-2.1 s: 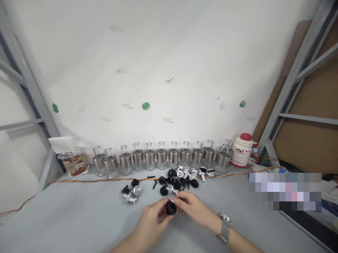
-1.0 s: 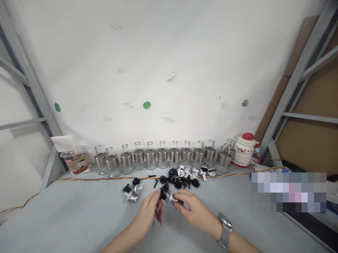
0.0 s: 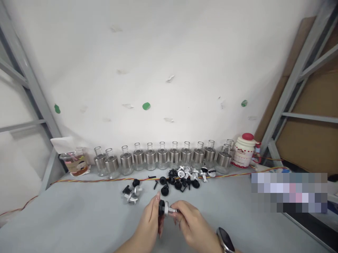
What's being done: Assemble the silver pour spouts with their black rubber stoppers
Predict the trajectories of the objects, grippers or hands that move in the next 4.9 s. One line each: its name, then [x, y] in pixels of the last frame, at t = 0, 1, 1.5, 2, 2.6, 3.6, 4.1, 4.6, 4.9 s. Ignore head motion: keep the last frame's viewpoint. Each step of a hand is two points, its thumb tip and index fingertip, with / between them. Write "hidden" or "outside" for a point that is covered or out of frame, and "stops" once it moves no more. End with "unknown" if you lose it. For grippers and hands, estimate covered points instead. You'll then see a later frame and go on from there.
black rubber stopper: [162, 208] [164, 201] [158, 193] [162, 199] [162, 210] [163, 208] [166, 210] [162, 207] [165, 207]
silver pour spout: [168, 209] [171, 202] [173, 194] [170, 201] [168, 212] [168, 209] [170, 210] [168, 207] [169, 206]
left hand: [159, 196]/[165, 210] [161, 196]/[164, 205] [164, 195]/[160, 186] [160, 191]/[164, 200] [159, 199]/[164, 207] [162, 197]/[165, 207] [166, 204]/[165, 214] [163, 191]/[166, 212] [165, 196]/[166, 212]
right hand: [178, 212]/[172, 216] [176, 200]/[175, 209] [180, 194]/[178, 201] [176, 201]/[175, 208] [177, 215]/[170, 217] [170, 209]/[172, 217] [172, 203]/[173, 215] [177, 212]/[171, 216] [175, 205]/[175, 211]

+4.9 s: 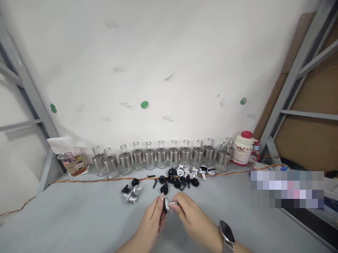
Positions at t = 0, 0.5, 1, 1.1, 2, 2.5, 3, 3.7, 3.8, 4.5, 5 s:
black rubber stopper: [164, 206] [163, 215] [165, 216] [166, 216] [163, 210] [162, 214] [165, 210] [169, 206] [169, 209] [166, 209] [166, 209]
silver pour spout: [168, 204] [168, 214] [168, 216] [168, 215] [166, 210] [166, 215] [166, 222] [172, 203] [172, 207] stops
left hand: [164, 195]/[166, 211] [168, 211]/[168, 217] [164, 208]/[168, 224] [164, 210]/[167, 222] [164, 197]/[164, 215] [166, 197]/[164, 215] [160, 212]/[167, 221] [177, 216]/[172, 198] [176, 217]/[173, 198] [170, 213]/[174, 201] [170, 214]/[173, 202]
right hand: [174, 204]/[174, 210] [174, 213]/[175, 225] [170, 209]/[176, 227] [170, 206]/[175, 226] [172, 212]/[171, 219] [171, 224]/[172, 223] [171, 220]/[175, 235] [172, 193]/[177, 212] [174, 190]/[176, 211] [190, 183]/[185, 181] [190, 183]/[186, 183]

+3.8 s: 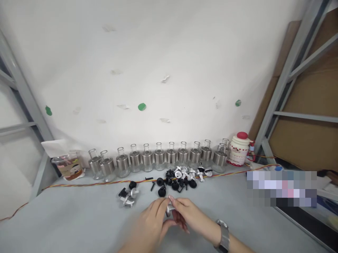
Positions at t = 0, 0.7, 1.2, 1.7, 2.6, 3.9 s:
left hand: [174, 220]/[171, 200] [168, 216]/[171, 203] [168, 217]/[171, 204] [169, 218]/[171, 205] [169, 215]/[170, 201] [168, 203]/[171, 212]
right hand: [171, 192]/[173, 214] [188, 184]/[182, 182] [187, 185]/[183, 185] [188, 186]/[184, 186] [186, 184]/[184, 185] [173, 196]/[173, 204]

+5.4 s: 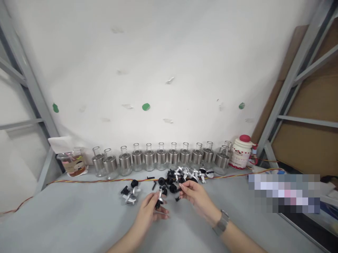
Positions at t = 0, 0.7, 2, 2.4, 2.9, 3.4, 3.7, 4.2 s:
black rubber stopper: [158, 204] [157, 204] [153, 200] [154, 204] [155, 204] [153, 201] [160, 210] [160, 215]
silver pour spout: [160, 197] [164, 201] [158, 196] [159, 198] [160, 200] [158, 199] [166, 207] [166, 211]
small black spout flap: [178, 186] [171, 202] [172, 214] [180, 202] [172, 207] [173, 203] [172, 206] [174, 208]
left hand: [161, 189]/[163, 195] [168, 196]/[166, 203] [162, 191]/[162, 198] [165, 197]/[163, 197] [164, 194]/[165, 198] [165, 194]/[161, 198] [173, 206]/[167, 209] [176, 216]/[168, 211]
right hand: [180, 185]/[182, 188] [173, 199]/[178, 199] [170, 204]/[171, 205] [172, 201]/[176, 203] [175, 196]/[176, 202] [178, 198]/[177, 191] [179, 202]/[176, 194] [178, 200]/[176, 197]

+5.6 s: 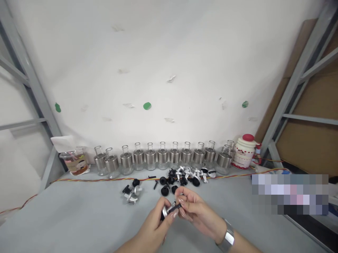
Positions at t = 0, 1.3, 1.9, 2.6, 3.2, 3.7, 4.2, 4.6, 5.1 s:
black rubber stopper: [162, 216] [160, 217] [159, 215] hidden hidden hidden [161, 225] stops
left hand: [173, 210]/[172, 214] [173, 212]/[171, 217] [171, 206]/[168, 216] [170, 202]/[169, 215] [171, 203]/[170, 217] [169, 202]/[171, 215] stops
right hand: [181, 203]/[178, 197] [180, 203]/[179, 198] [175, 204]/[175, 215] [176, 207]/[178, 218] [177, 206]/[174, 213] [178, 205]/[175, 210] [176, 205]/[172, 212] [176, 205]/[170, 208] [176, 207]/[170, 209]

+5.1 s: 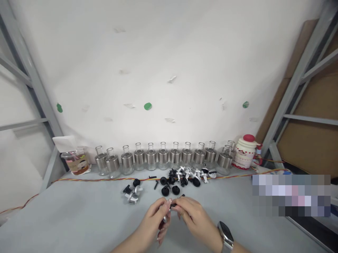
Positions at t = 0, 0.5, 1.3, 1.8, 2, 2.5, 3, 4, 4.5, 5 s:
black rubber stopper: [162, 225] [161, 224] [160, 224] hidden hidden hidden [204, 163] [219, 187] stops
silver pour spout: [167, 213] [167, 213] [166, 214] [165, 208] [165, 208] [167, 210] [208, 166] [219, 184] stops
black rubber stopper: [196, 182] [196, 182] [196, 182] [196, 182] [196, 182] [196, 182] [196, 182] [193, 186] [191, 189] [191, 189]
left hand: [169, 201]/[169, 214] [169, 201]/[169, 213] [170, 200]/[170, 215] [168, 198]/[165, 211] [168, 197]/[164, 212] [169, 199]/[172, 209] [165, 195]/[170, 201] [166, 196]/[172, 204] [166, 196]/[172, 204] [170, 199]/[171, 202]
right hand: [177, 207]/[171, 209] [177, 207]/[171, 209] [176, 209]/[175, 215] [173, 216]/[166, 193] [172, 219]/[167, 192] [174, 207]/[166, 202] [211, 166]/[209, 168] [199, 184]/[192, 172] [199, 183]/[191, 173] [196, 178]/[191, 175]

